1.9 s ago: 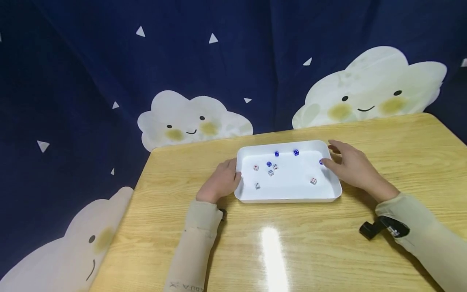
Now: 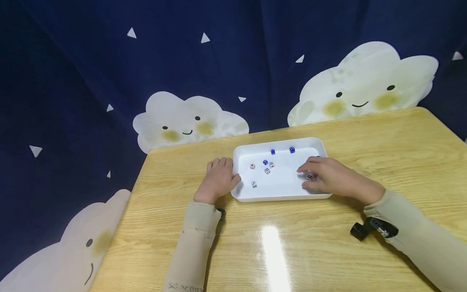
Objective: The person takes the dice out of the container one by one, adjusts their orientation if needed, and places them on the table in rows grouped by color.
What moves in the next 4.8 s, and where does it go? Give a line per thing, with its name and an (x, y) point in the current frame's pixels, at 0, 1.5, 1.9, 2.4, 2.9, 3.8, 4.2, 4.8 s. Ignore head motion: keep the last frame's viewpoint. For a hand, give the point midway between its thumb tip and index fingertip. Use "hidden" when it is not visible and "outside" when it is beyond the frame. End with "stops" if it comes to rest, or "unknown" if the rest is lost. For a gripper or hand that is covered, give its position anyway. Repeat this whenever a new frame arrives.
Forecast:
white die: (309, 177) (304, 178) (302, 177) (307, 171) (325, 146) (337, 143) (339, 150) (340, 149)
right hand: (303, 179) (305, 180) (305, 179) (309, 172) (327, 148) (338, 142) (341, 149) (341, 149)

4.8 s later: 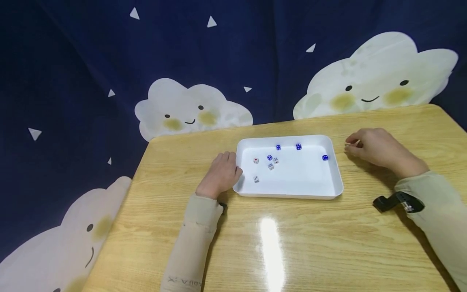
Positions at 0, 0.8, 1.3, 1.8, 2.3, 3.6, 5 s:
right hand: (348, 145) (323, 147) (304, 151) (284, 157) (275, 161) (276, 166) (277, 167)

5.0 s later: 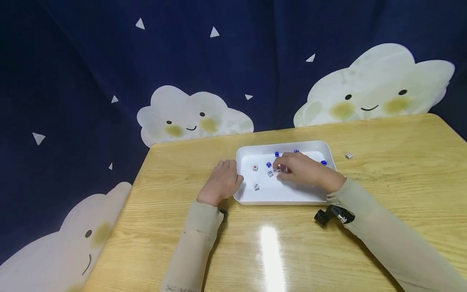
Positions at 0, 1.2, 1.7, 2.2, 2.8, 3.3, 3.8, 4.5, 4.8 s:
white die: (277, 169) (281, 167) (285, 158) (310, 151) (328, 143) (344, 140) (355, 141) (359, 151) (359, 152)
right hand: (278, 173) (281, 171) (284, 162) (307, 155) (326, 146) (339, 143) (351, 145) (356, 153) (358, 155)

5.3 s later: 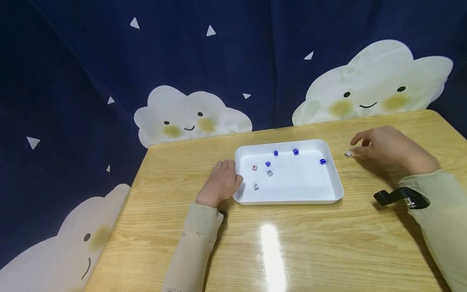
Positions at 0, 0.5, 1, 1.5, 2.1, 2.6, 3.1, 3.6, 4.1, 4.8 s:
right hand: (354, 148) (342, 145) (315, 149) (289, 156) (270, 166) (262, 173) (260, 174) (266, 177) (271, 178) (273, 174)

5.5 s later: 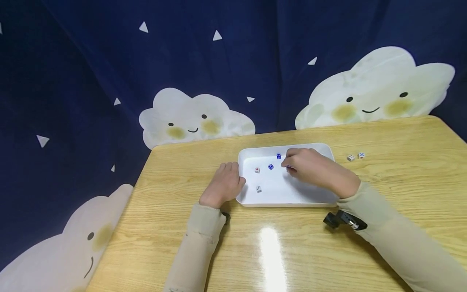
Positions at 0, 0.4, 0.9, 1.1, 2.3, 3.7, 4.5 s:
white die: hidden (301, 162) (314, 157) (321, 154) (347, 142) (368, 147) (369, 153)
right hand: (289, 169) (300, 163) (313, 158) (320, 156) (345, 143) (367, 145) (372, 152)

